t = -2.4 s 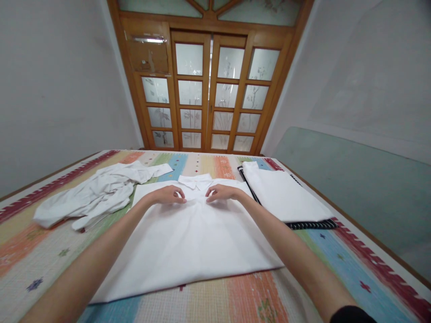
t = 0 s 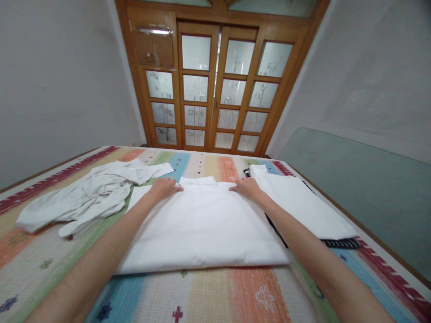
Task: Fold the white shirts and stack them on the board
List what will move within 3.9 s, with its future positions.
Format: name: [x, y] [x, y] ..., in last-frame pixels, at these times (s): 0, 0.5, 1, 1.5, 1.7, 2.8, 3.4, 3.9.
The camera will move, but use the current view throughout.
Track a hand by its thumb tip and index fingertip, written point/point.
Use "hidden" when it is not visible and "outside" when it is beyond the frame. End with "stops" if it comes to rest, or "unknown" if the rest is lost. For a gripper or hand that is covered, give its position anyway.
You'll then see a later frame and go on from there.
white collared shirt: [201, 224] [198, 225] [197, 223] [194, 222] [193, 223] [192, 224] [191, 221] [191, 221]
left hand: [182, 188]/[172, 188] [164, 183]/[151, 187] [161, 182]/[149, 184] [158, 181]/[148, 188] [157, 181]/[149, 189] [157, 180]/[153, 186] [156, 181]/[153, 184] [172, 198]/[171, 193]
right hand: [229, 188]/[238, 187] [231, 187]/[240, 188] [231, 180]/[239, 182] [229, 180]/[233, 182] [231, 179]/[234, 184] [237, 182]/[238, 186] [232, 183]/[231, 182] [210, 204]/[211, 193]

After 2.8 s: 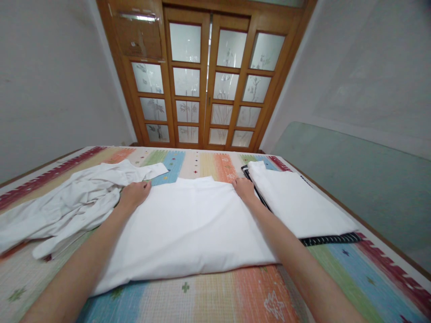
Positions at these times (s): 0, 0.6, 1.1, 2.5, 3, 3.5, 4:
left hand: [150, 183]/[146, 189] [148, 184]/[146, 187] [168, 202]/[167, 196] [106, 248]/[97, 236] [111, 247]/[101, 236] [109, 248]/[105, 238] [89, 294]/[92, 263]
right hand: [235, 180]/[237, 184] [231, 181]/[230, 181] [209, 205]/[210, 194] [282, 245]/[279, 240] [282, 249]/[281, 250] [282, 252]/[279, 247] [286, 263]/[285, 249]

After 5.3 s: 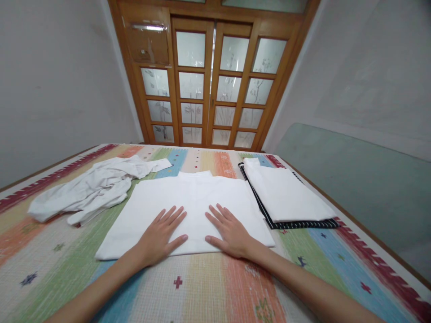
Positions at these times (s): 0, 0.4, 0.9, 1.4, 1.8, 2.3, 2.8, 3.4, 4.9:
left hand: [184, 238]/[187, 213] [157, 230]/[158, 209] [156, 226]/[155, 207] [183, 190]/[177, 181] [182, 172]/[179, 175] [181, 172]/[181, 172] [181, 171]/[181, 171] [185, 171]/[184, 168] [176, 176]/[172, 169]
right hand: [208, 241]/[206, 214] [232, 230]/[232, 210] [232, 231]/[235, 212] [221, 216]/[226, 202] [207, 177]/[208, 171] [207, 174]/[208, 173] [211, 172]/[208, 174] [208, 173]/[204, 170] [216, 179]/[223, 171]

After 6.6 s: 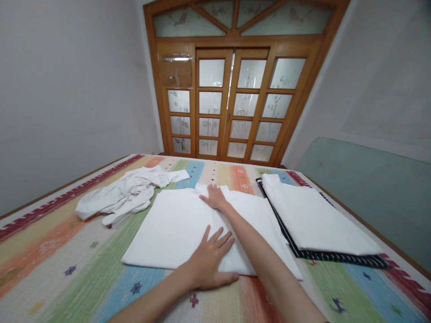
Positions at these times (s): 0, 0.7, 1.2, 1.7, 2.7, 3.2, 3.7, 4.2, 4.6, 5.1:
white collared shirt: [207, 231] [209, 232] [223, 241] [224, 246] [226, 245] [226, 248] [228, 241] [226, 229] [226, 226] [231, 218]
left hand: [239, 283]/[237, 241] [217, 280]/[229, 277] [188, 248]/[197, 245] [188, 230]/[184, 215] [192, 213]/[177, 201] [199, 224]/[195, 208] [196, 206]/[189, 199] [191, 192]/[186, 191] [191, 192]/[187, 187] [182, 184]/[175, 181]
right hand: [200, 196]/[208, 187] [212, 200]/[217, 185] [233, 207]/[244, 186] [248, 214]/[257, 194] [250, 212]/[244, 192] [247, 216]/[244, 206] [256, 199]/[253, 187] [261, 189]/[260, 177] [262, 185]/[262, 179] [293, 173]/[291, 174]

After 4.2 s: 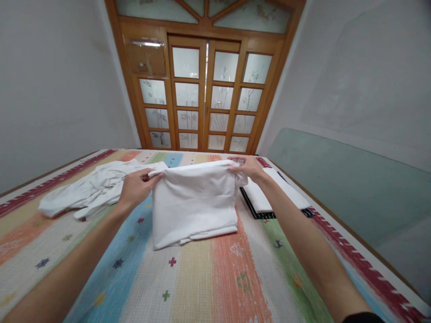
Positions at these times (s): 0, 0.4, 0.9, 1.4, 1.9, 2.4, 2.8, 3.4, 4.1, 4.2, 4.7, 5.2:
white collared shirt: [197, 203] [196, 200] [192, 185] [191, 217] stops
left hand: [164, 176]/[161, 176] [164, 175]/[160, 172] [150, 163]/[146, 164] [168, 187]/[161, 194] [165, 191]/[160, 193] [169, 189]/[169, 193] [169, 187]/[167, 193] [193, 200]/[193, 192] [191, 203]/[191, 194] [191, 204]/[191, 195] [198, 231]/[205, 213] [184, 197]/[187, 190]
right hand: [227, 170]/[227, 161] [227, 166]/[228, 161] [243, 151]/[245, 153] [218, 181]/[224, 184] [212, 185]/[214, 184] [205, 188]/[205, 189] [205, 186]/[205, 188] [193, 199]/[191, 190] [216, 193]/[220, 184] [217, 195]/[221, 185] [214, 219]/[215, 205] [198, 248]/[185, 238]

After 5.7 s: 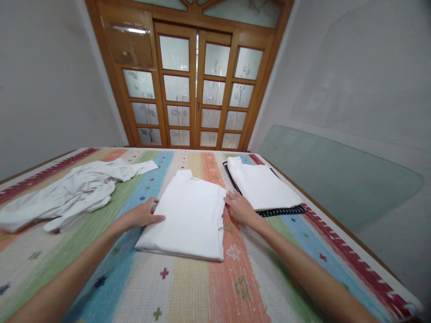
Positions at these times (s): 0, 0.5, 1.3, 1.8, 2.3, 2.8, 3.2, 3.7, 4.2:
white collared shirt: [188, 215] [189, 219] [189, 219] [199, 208] [257, 173] [264, 181] stops
left hand: [163, 217]/[159, 203] [168, 218]/[160, 207] [170, 222]/[171, 213] [182, 210]/[175, 191] [242, 179]/[231, 160] [253, 187]/[239, 167] [251, 187]/[239, 174] [260, 190]/[256, 176] [271, 207]/[265, 193]
right hand: [228, 206]/[221, 200] [217, 216]/[219, 198] [210, 214]/[207, 204] [222, 198]/[224, 184] [271, 169]/[273, 158] [276, 178]/[278, 170] [273, 180]/[278, 175] [267, 175]/[265, 166] [252, 168]/[255, 164]

